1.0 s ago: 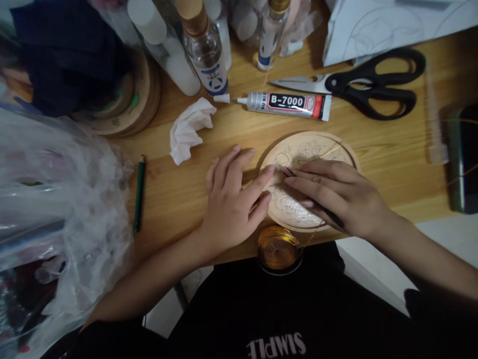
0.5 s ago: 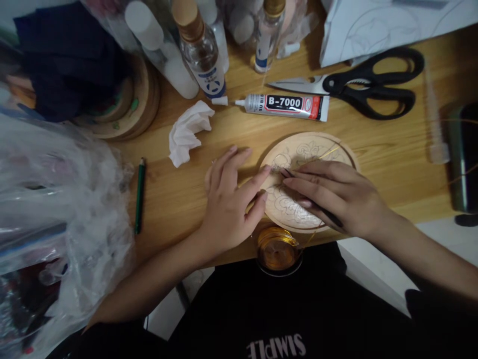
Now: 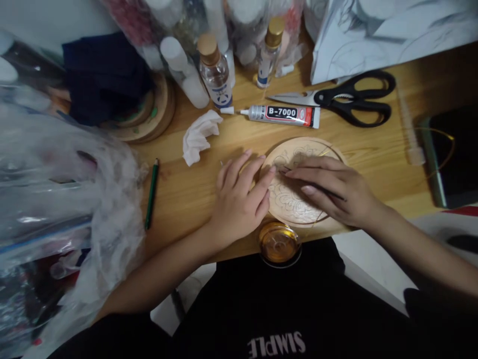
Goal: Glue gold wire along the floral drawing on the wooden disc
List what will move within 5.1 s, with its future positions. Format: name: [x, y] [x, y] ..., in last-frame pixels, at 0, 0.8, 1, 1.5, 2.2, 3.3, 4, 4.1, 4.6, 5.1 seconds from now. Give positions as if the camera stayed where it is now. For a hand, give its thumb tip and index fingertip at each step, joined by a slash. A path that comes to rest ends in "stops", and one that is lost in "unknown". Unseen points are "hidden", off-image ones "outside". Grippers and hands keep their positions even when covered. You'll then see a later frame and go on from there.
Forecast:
black tweezers: [314, 184] [331, 161] [327, 169] [312, 172] [315, 178] [301, 183] stops
left hand: [265, 189]/[275, 171] [262, 192]/[270, 177] [261, 191]/[270, 174] [261, 191]/[271, 174] [261, 191]/[270, 174] [263, 188]/[268, 175] [263, 187]/[268, 175] [263, 188]/[267, 177] [263, 188]/[268, 174] [263, 189]/[269, 173]
right hand: [301, 188]/[285, 176] [320, 162]/[298, 156] [311, 168]/[301, 160] [294, 174]/[290, 166] [289, 177]/[287, 173] [280, 174]/[276, 168] [281, 176]/[274, 171] [281, 176]/[275, 171] [280, 175]/[277, 167] [281, 176]/[274, 167]

